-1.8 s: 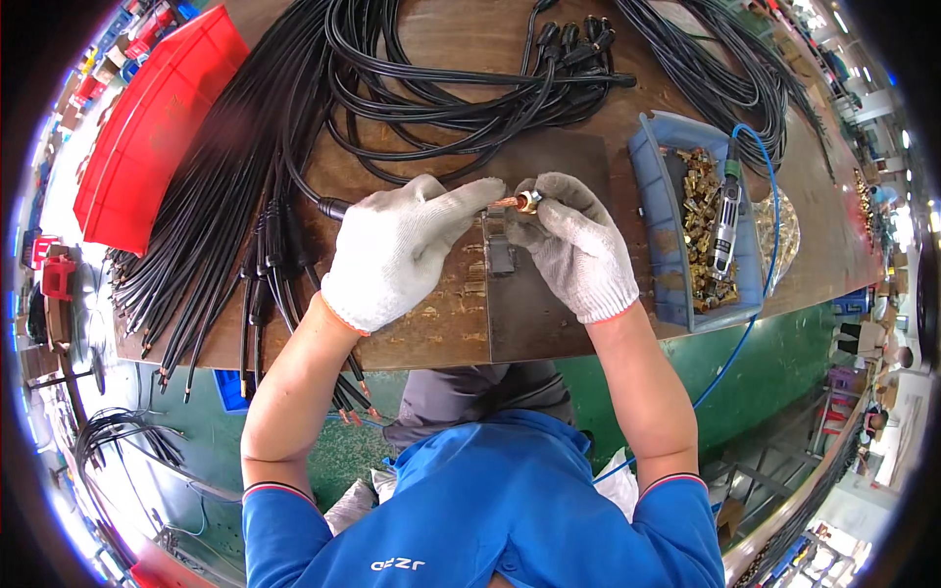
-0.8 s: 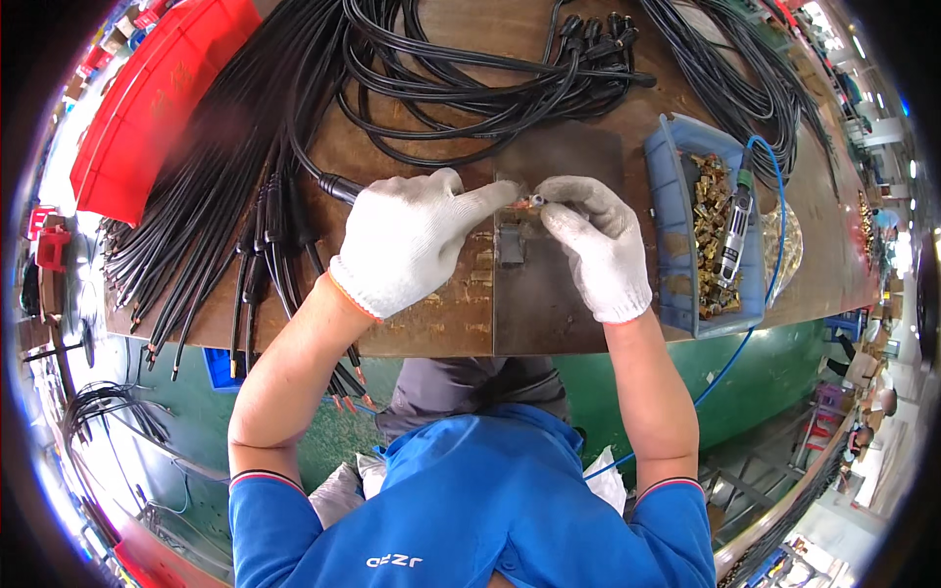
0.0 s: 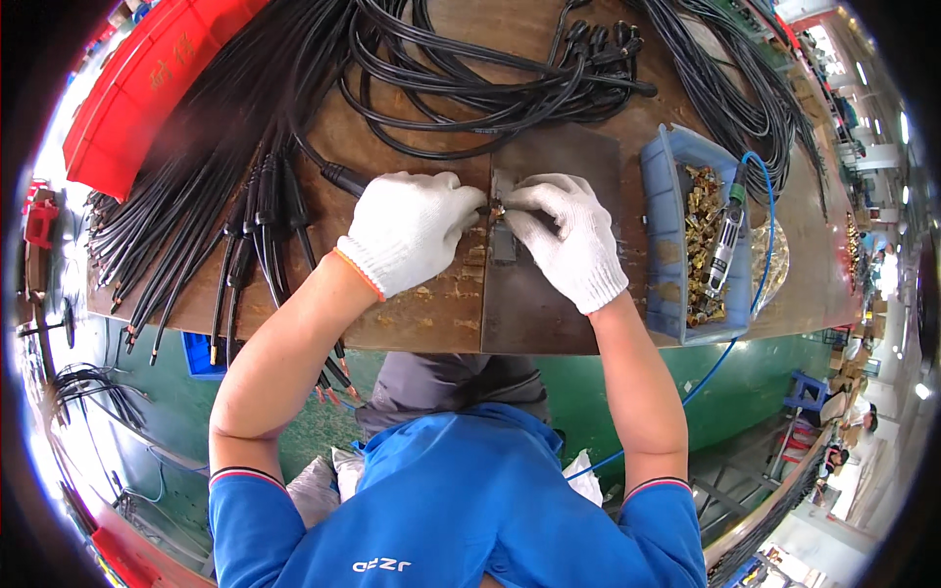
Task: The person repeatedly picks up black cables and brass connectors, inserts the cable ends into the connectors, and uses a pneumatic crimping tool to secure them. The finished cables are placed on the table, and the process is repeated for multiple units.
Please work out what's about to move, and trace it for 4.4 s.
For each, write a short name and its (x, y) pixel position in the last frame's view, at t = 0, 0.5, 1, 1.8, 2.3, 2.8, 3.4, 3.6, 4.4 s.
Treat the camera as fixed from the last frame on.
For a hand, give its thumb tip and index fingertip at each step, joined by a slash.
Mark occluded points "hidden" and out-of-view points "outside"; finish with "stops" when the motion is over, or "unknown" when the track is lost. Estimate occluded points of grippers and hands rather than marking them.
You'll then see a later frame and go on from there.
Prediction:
silver and green pneumatic tool: (726, 241) (726, 241) (726, 241) (726, 241) (782, 257) (655, 156) (591, 133) (586, 130) (583, 136)
right hand: (516, 218)/(516, 201) (518, 210)/(522, 197) (518, 210)/(522, 194) (734, 235)/(758, 227) (810, 232)/(795, 213) (621, 132)/(637, 104) (530, 191)/(534, 128) (525, 146)/(544, 95) (495, 157)/(517, 119)

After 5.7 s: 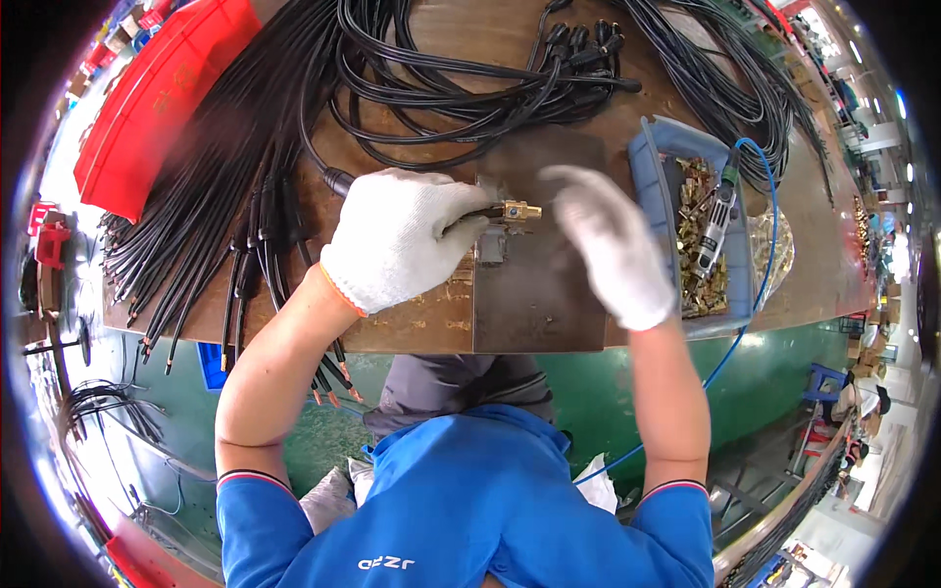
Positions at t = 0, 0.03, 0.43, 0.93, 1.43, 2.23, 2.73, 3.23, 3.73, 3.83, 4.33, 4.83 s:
black cable with rubber boot: (340, 182) (340, 182) (355, 179) (387, 177) (410, 203) (436, 223) (462, 203) (451, 109) (468, 102) (478, 94) (495, 102) (455, 141)
brass connector: (520, 212) (518, 212) (526, 225) (547, 187) (502, 222) (489, 231) hidden hidden hidden hidden hidden (506, 163)
left hand: (479, 220)/(483, 196) (481, 219)/(485, 195) (475, 246)/(485, 216) (387, 202)/(400, 146) (423, 240)/(434, 182) (452, 257)/(461, 201) (456, 223)/(506, 149) (438, 14)/(518, 48) (546, 97)/(543, 116) (537, 106)/(543, 113) (530, 109)/(547, 115) (435, 74)/(466, 118)
right hand: (583, 194)/(579, 175) (536, 208)/(527, 192) (536, 219)/(517, 213) (561, 185)/(542, 174) (509, 237)/(516, 209) (504, 241)/(505, 221) (498, 207)/(503, 184) (536, 106)/(499, 120) (523, 80)/(492, 91) (533, 83)/(502, 89) (535, 98)/(504, 97) (609, 130)/(581, 123)

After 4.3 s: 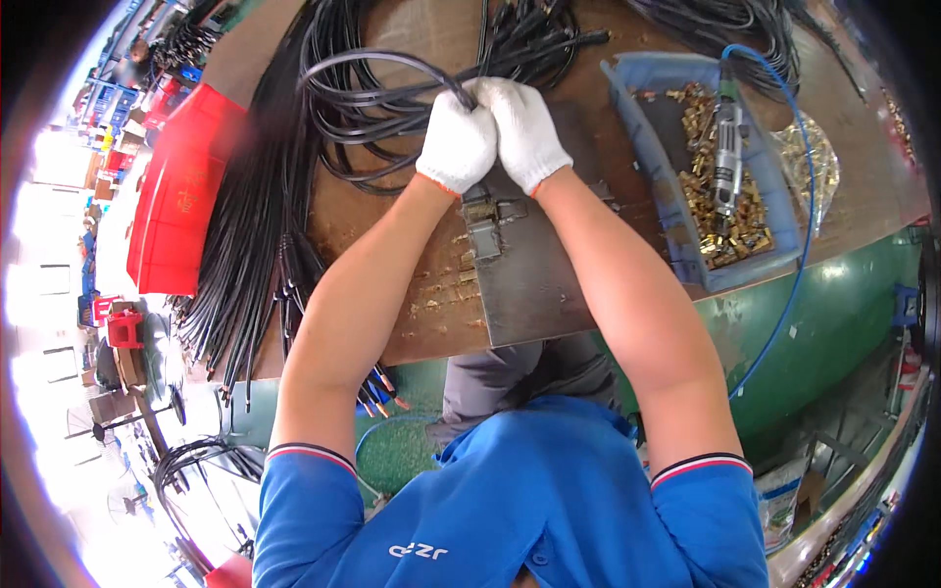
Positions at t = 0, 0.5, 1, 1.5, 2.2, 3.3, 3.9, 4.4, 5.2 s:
black cable with rubber boot: (469, 101) (442, 150) (437, 230) (454, 248) (527, 22) stops
brass connector: hidden (479, 158) (443, 245) (437, 259) hidden hidden hidden hidden hidden
black cable with rubber boot: hidden hidden hidden hidden (295, 268) (298, 246) stops
left hand: (488, 98)/(508, 97) (377, 107)/(428, 131) (367, 182)/(442, 160) (383, 184)/(454, 167) (331, 298)/(310, 295) (406, 286)/(418, 257) (442, 267)/(453, 244) (435, 263)/(448, 233) (427, 240)/(457, 197)
right hand: (480, 88)/(457, 98) (559, 88)/(539, 92) (413, 265)/(405, 213) (413, 281)/(403, 232) (511, 150)/(501, 141) (465, 284)/(482, 273) (694, 122)/(691, 106) (687, 167)/(690, 168) (558, 170)/(544, 151)

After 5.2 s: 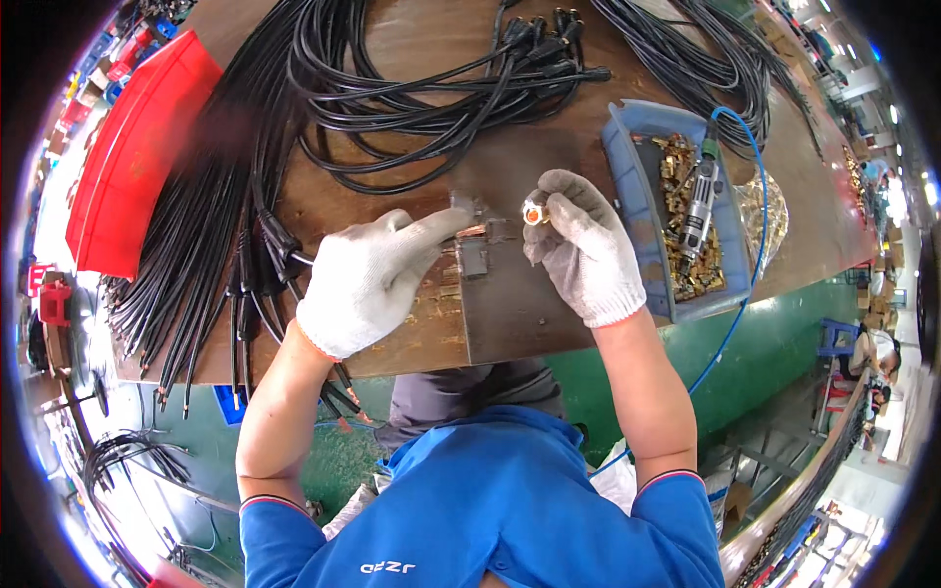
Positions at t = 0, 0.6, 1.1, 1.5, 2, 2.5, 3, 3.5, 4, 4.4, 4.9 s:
silver and green pneumatic tool: (700, 203) (700, 203) (700, 203) (700, 203) (700, 203) (700, 203) (705, 197) (761, 210) (570, 148) (552, 143) (522, 154)
brass connector: (534, 213) (494, 214) (496, 220) (478, 227) stops
left hand: (416, 252)/(457, 213) (421, 244)/(461, 201) (422, 252)/(464, 208) (431, 253)/(456, 218) (440, 243)/(446, 225) (446, 244)/(451, 227) (447, 238)/(452, 223) (440, 237)/(444, 222) stops
right hand: (561, 203)/(550, 183) (520, 222)/(512, 182) (519, 226)/(516, 186) (491, 240)/(485, 211) (484, 232)/(481, 217) (481, 228)/(484, 215) (698, 194)/(724, 170) (786, 164)/(768, 159) (565, 126)/(561, 92) (490, 177)/(490, 120) (447, 188)/(461, 155)

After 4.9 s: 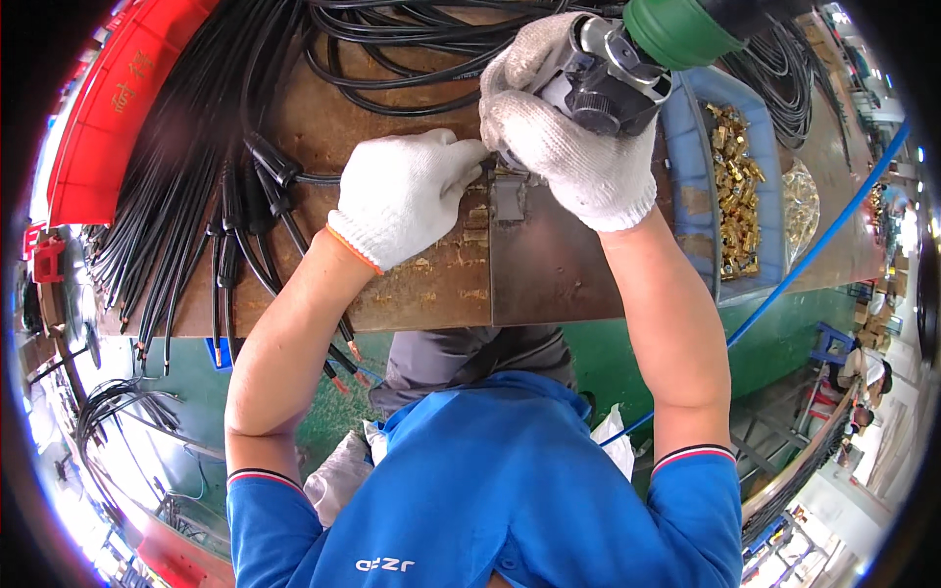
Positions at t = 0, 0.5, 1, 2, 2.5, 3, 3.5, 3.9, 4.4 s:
silver and green pneumatic tool: (603, 81) (599, 69) (785, 159) (752, 189) stops
black cable with rubber boot: (272, 159) (269, 161) (255, 171) (272, 156) (293, 137) (394, 178) (421, 228) (457, 244) (480, 228)
brass connector: (507, 168) (505, 167) (506, 180) (540, 176) (596, 72) (545, 172) (505, 219) (489, 229) (498, 222)
left hand: (465, 173)/(480, 155) (462, 169)/(475, 151) (463, 189)/(477, 157) (480, 197)/(476, 178) (313, 153)/(318, 96) (391, 211)/(393, 134) (403, 239)/(399, 167) (403, 247)/(421, 183) (426, 234)/(437, 186)
right hand: (492, 110)/(521, 70) (514, 57)/(535, 19) (777, 114)/(782, 129) (555, 166)/(530, 158) (622, 54)/(585, 57) (552, 191)/(558, 146) (517, 246)/(526, 213) (507, 249)/(509, 221) (514, 234)/(511, 207)

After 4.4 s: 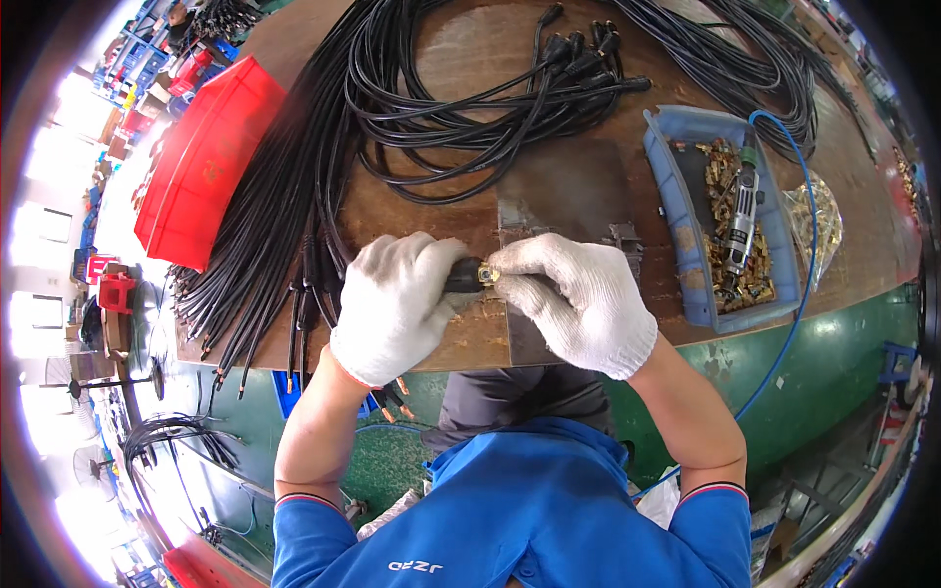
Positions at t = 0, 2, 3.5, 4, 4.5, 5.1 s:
black cable with rubber boot: (460, 275) (488, 178) (590, 79) stops
brass connector: (490, 275) (532, 183) hidden hidden hidden hidden
black cable with rubber boot: hidden hidden (337, 260) (374, 217) (360, 232) (360, 234)
left hand: (452, 291)/(454, 255) (452, 122)/(490, 147) (373, 338)/(383, 319) (457, 271)/(471, 247) (455, 282)/(478, 263) (471, 277)/(490, 257)
right hand: (503, 283)/(498, 263) (571, 149)/(563, 140) (507, 238)/(500, 225) (502, 287)/(511, 265) (558, 279)/(568, 282) (722, 253)/(716, 229)

